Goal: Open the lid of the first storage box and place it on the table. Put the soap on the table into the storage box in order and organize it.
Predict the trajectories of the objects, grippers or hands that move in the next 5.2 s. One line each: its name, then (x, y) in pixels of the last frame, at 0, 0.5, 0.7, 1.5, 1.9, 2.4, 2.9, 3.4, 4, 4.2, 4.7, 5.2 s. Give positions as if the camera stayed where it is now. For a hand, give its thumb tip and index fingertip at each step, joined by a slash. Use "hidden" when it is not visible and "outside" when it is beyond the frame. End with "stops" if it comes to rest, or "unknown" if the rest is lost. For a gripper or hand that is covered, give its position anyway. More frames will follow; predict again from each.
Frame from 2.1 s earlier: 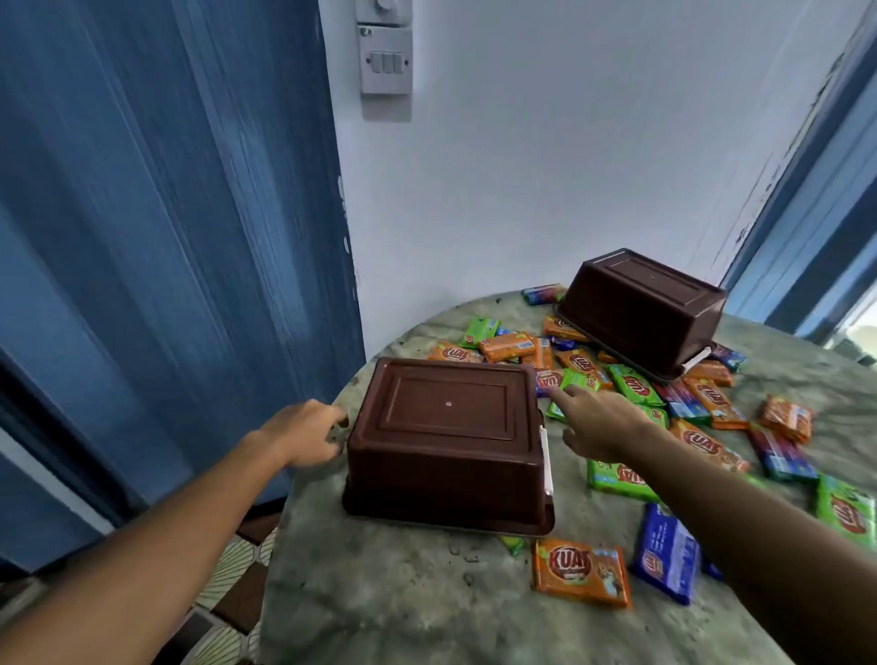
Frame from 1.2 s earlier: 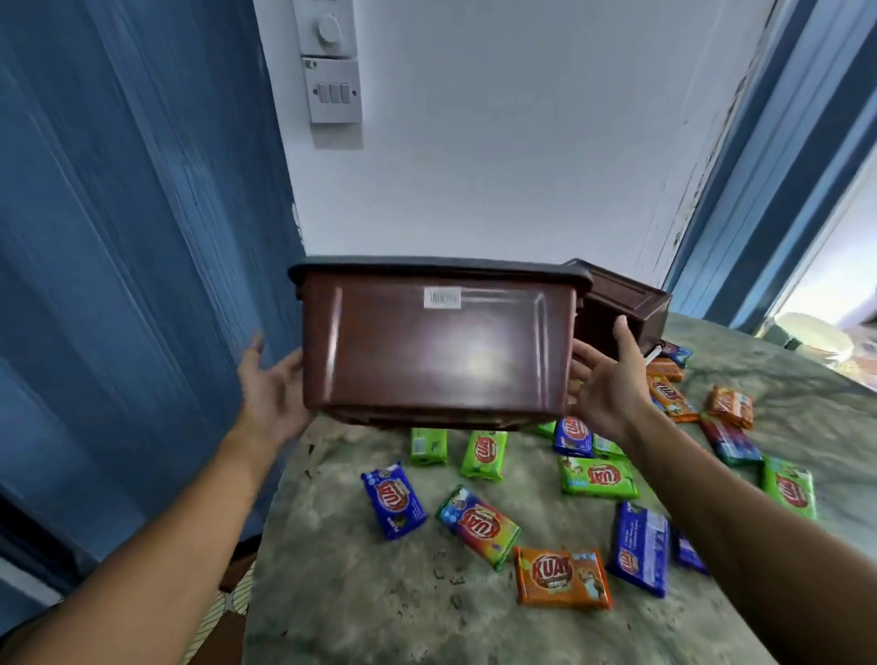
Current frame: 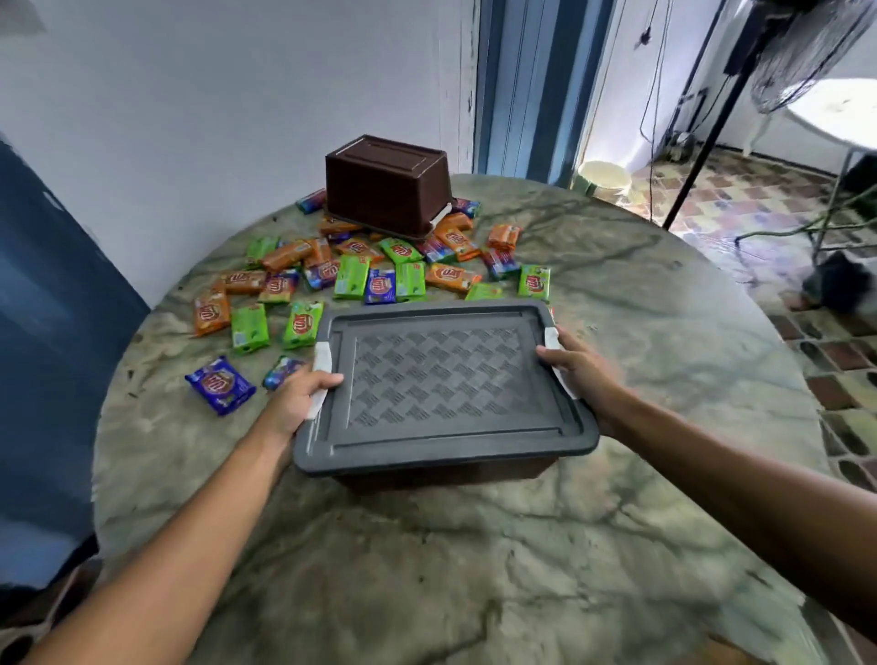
brown plastic storage box: (445, 474) (488, 565) (479, 553) (479, 553) (479, 553) (479, 553) (479, 553) (479, 553) (433, 486) (386, 495) (381, 505) (399, 511)
grey plastic box lid: (444, 384) (464, 461) (465, 463) (462, 464) (476, 372) (662, 326) (697, 352) (620, 326) stops
multicoloured soap bar: (284, 370) (284, 370) (284, 370) (284, 370) (284, 370) (284, 370) (284, 370) (284, 370) (284, 370) (284, 370) (284, 370) (306, 376)
left hand: (339, 379)/(355, 375) (352, 467)/(345, 450) (352, 471)/(329, 464) (340, 478)/(325, 498) (350, 366)/(340, 367) (563, 322)/(558, 327) (615, 351)/(602, 348) (457, 342)/(429, 324) (311, 459)/(313, 424) (260, 474)/(264, 433) (268, 482)/(272, 449) (285, 383)/(307, 353)
right hand: (535, 351)/(524, 323) (545, 415)/(551, 394) (540, 419)/(566, 402) (559, 427)/(570, 432) (583, 364)/(593, 360) (740, 336)/(736, 340) (776, 351)/(774, 349) (565, 323)/(569, 321) (490, 398)/(489, 396) (447, 404)/(449, 400) (437, 406)/(437, 402) (371, 391)/(356, 364)

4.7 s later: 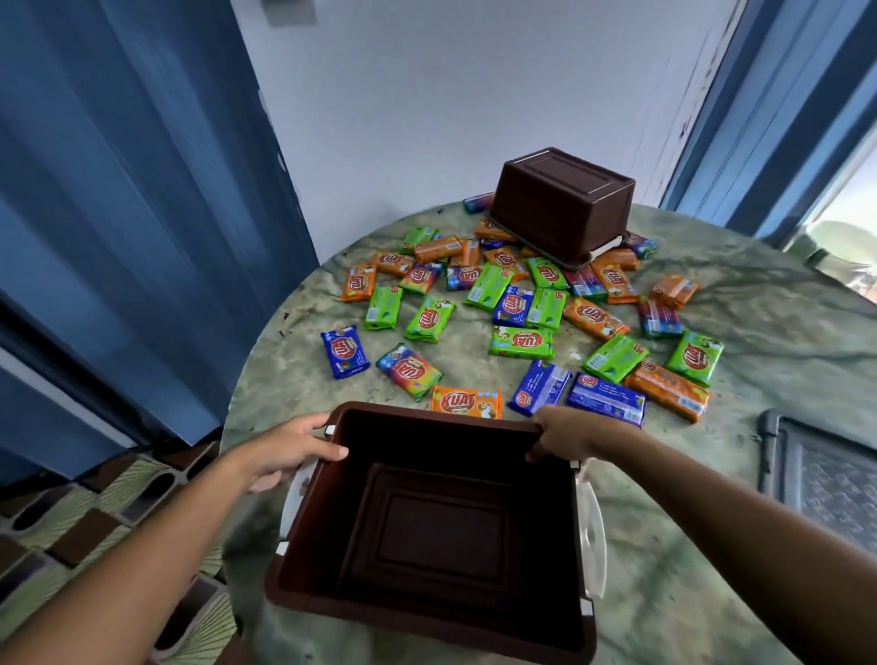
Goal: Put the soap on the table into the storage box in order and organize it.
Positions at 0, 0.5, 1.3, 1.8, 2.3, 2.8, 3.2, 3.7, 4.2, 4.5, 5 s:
brown plastic storage box: (436, 528) (452, 540) (452, 540) (452, 540) (452, 540) (452, 540) (452, 540) (452, 540) (428, 485) (397, 420) (385, 401)
multicoloured soap bar: (408, 370) (415, 373) (412, 413) (412, 501) (387, 476) stops
orange soap bar: (466, 402) (467, 408) (499, 429) (473, 510) (474, 485) stops
left hand: (346, 460)/(361, 430) (393, 370)/(422, 349) (391, 442)/(400, 399) (387, 508)/(396, 483) (358, 344)/(377, 323) (339, 333)/(356, 315) (413, 334)/(433, 315) (398, 384)/(400, 374) (329, 379)/(341, 407) (313, 334)/(323, 355) (336, 335)/(364, 320)
right hand: (527, 455)/(528, 452) (466, 410)/(462, 376) (505, 471)/(509, 413) (488, 504)/(487, 497) (450, 368)/(448, 337) (427, 315)/(424, 300) (476, 344)/(469, 324) (575, 424)/(595, 442) (535, 410)/(521, 462) (493, 355)/(486, 415) (434, 299)/(409, 288)

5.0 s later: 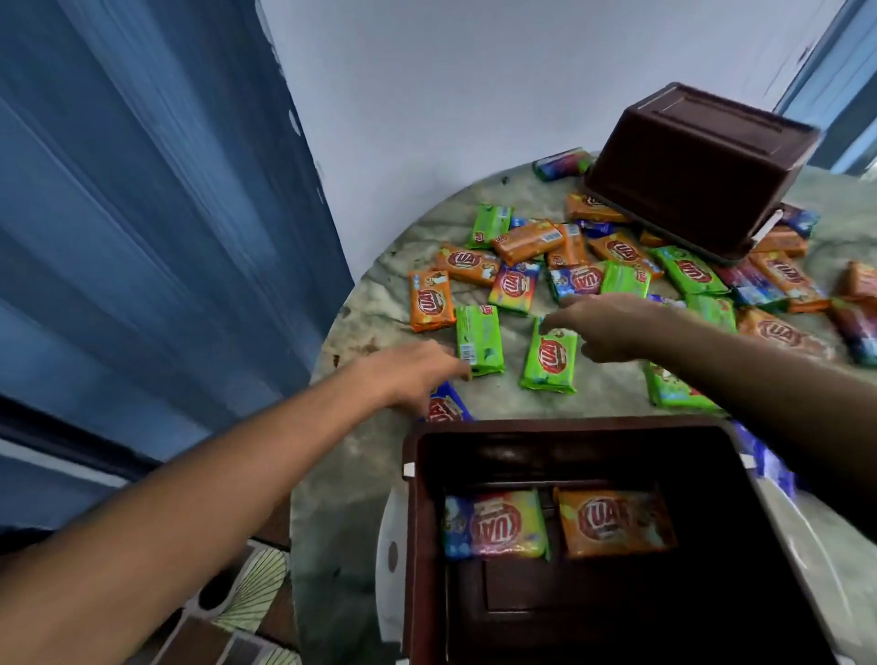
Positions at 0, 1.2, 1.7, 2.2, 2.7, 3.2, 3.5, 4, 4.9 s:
brown plastic storage box: (603, 555) (603, 555) (592, 573) (584, 547) (502, 463) (489, 445) (489, 445) (489, 445) (462, 436)
blue soap bar: (444, 406) (520, 591) (437, 477) stops
green soap bar: (551, 357) (604, 596) (536, 492) stops
orange soap bar: (432, 299) (432, 299) (432, 299) (432, 299) (432, 299) (434, 315) (423, 298) (462, 385) (722, 619)
green soap bar: (480, 337) (480, 337) (480, 337) (480, 337) (480, 337) (469, 317) (462, 305) (540, 393) outside
left hand: (434, 401)/(469, 372) (524, 648)/(509, 568) (479, 466)/(480, 416) (460, 433)/(479, 421) (427, 324)/(436, 320) (425, 299)/(460, 293) (409, 320)/(431, 285) (444, 426)/(448, 375) (398, 308)/(417, 336)
right hand: (584, 340)/(534, 319) (651, 627)/(639, 572) (666, 457)/(649, 417) (634, 438)/(629, 429) (549, 352)/(556, 351) (450, 327)/(467, 306) (462, 320)/(483, 281) (565, 419)/(538, 361) (642, 354)/(621, 379)

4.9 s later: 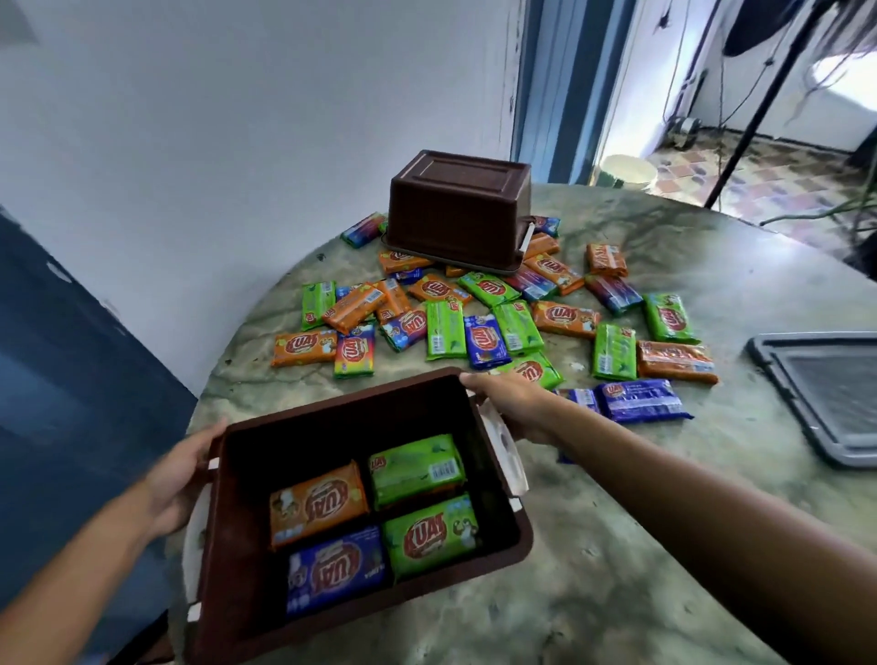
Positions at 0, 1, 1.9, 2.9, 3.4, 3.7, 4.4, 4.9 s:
brown plastic storage box: (356, 510) (642, 572) stops
orange soap bar: (318, 503) (318, 503) (318, 503) (318, 503) (583, 527) stops
green soap bar: (417, 469) (417, 469) (417, 469) (417, 469) (662, 546) (660, 539) (698, 545) (689, 540)
blue soap bar: (580, 400) (580, 400) (586, 420) (632, 664) (627, 661) (627, 661) (640, 656) (644, 631)
blue soap bar: (641, 400) (641, 400) (627, 401) (726, 656) (736, 653) (736, 653) (719, 651) (701, 625)
left hand: (237, 420)/(268, 438) (564, 461)/(545, 473) (616, 426)/(558, 356) (653, 629)/(632, 566) (602, 559)/(615, 501) (599, 548)/(618, 496) outside/(631, 541) outside/(655, 552)
right hand: (462, 376)/(457, 402) (822, 492)/(801, 502) (650, 415)/(647, 374) (765, 629)/(740, 597) (707, 535)/(679, 509) (689, 556)/(672, 521) outside/(689, 542) (741, 634)/(693, 533)

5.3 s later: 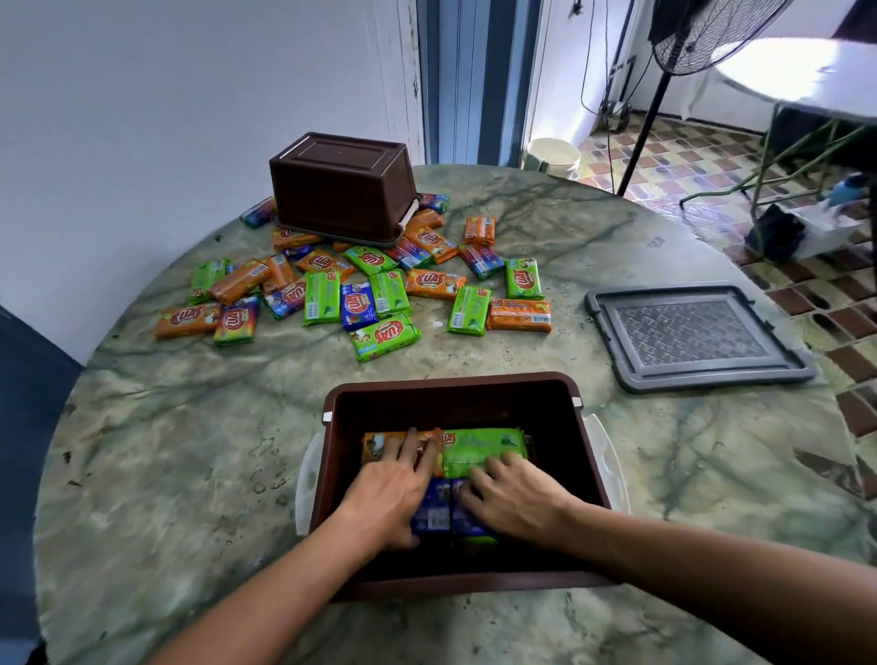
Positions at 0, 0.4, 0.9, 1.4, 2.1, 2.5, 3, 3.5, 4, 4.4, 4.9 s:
brown plastic storage box: (456, 483) (456, 483) (456, 483) (456, 483) (456, 483) (456, 483) (456, 483) (456, 483) (463, 426) (472, 403) (469, 391)
orange soap bar: (403, 450) (402, 447) (401, 451) (404, 443) (403, 445) (404, 444) (405, 442) (407, 415) stops
green soap bar: (484, 448) (480, 447) (476, 437) (483, 449) (485, 445) (491, 446) (491, 444) (485, 406) stops
blue soap bar: (430, 507) (431, 505) (391, 503) (432, 509) (426, 505) (430, 516) (432, 513) (409, 461) stops
blue soap bar: (476, 507) (485, 501) (503, 514) (487, 503) (465, 506) (464, 515) (463, 511) (492, 417) stops
left hand: (415, 528)/(434, 429) (422, 527)/(432, 434) (497, 538)/(503, 431) (431, 536)/(439, 424) (411, 530)/(423, 426) (406, 529)/(430, 432) (410, 526)/(427, 434) (323, 369)/(321, 375) (344, 361)/(373, 389) (360, 329)/(362, 355) (378, 330)/(379, 322)
right hand: (495, 508)/(493, 499) (488, 458)/(511, 414) (505, 423)/(502, 426) (524, 432)/(498, 445) (464, 489)/(468, 446) (466, 470)/(472, 456) (470, 489)/(467, 455) (565, 355)/(580, 343) (566, 334)/(552, 373) (557, 295)/(574, 317) (478, 321)/(442, 306)

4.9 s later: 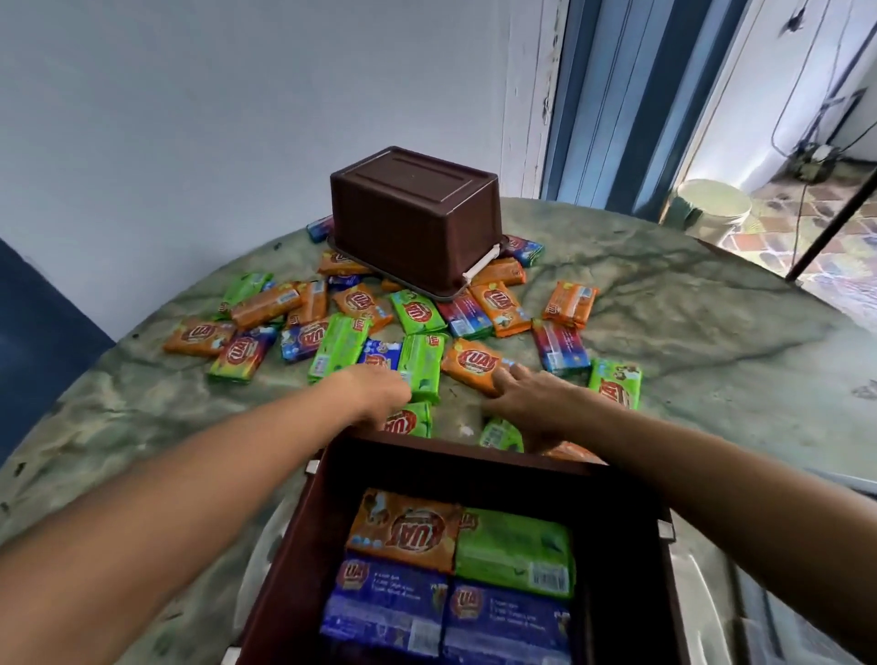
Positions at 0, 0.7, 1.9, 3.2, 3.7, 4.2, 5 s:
green soap bar: (406, 421) (419, 442) (431, 522) (400, 523) stops
green soap bar: (502, 436) (509, 483) (512, 544) (515, 551) stops
orange soap bar: (477, 365) (477, 365) (477, 365) (477, 365) (503, 379) (475, 461) (409, 604)
green soap bar: (615, 384) (615, 384) (615, 384) (615, 384) (601, 413) (571, 486) (465, 623)
left hand: (381, 422)/(389, 407) (391, 519)/(409, 422) (414, 549)/(425, 513) (484, 372)/(492, 338) (477, 387)/(502, 360) (466, 521)/(505, 411) (382, 621)/(401, 561)
right hand: (522, 447)/(480, 408) (475, 550)/(496, 424) (474, 587)/(474, 531) (701, 364)/(675, 344) (613, 406)/(575, 379) (573, 563)/(565, 403) (486, 640)/(471, 596)

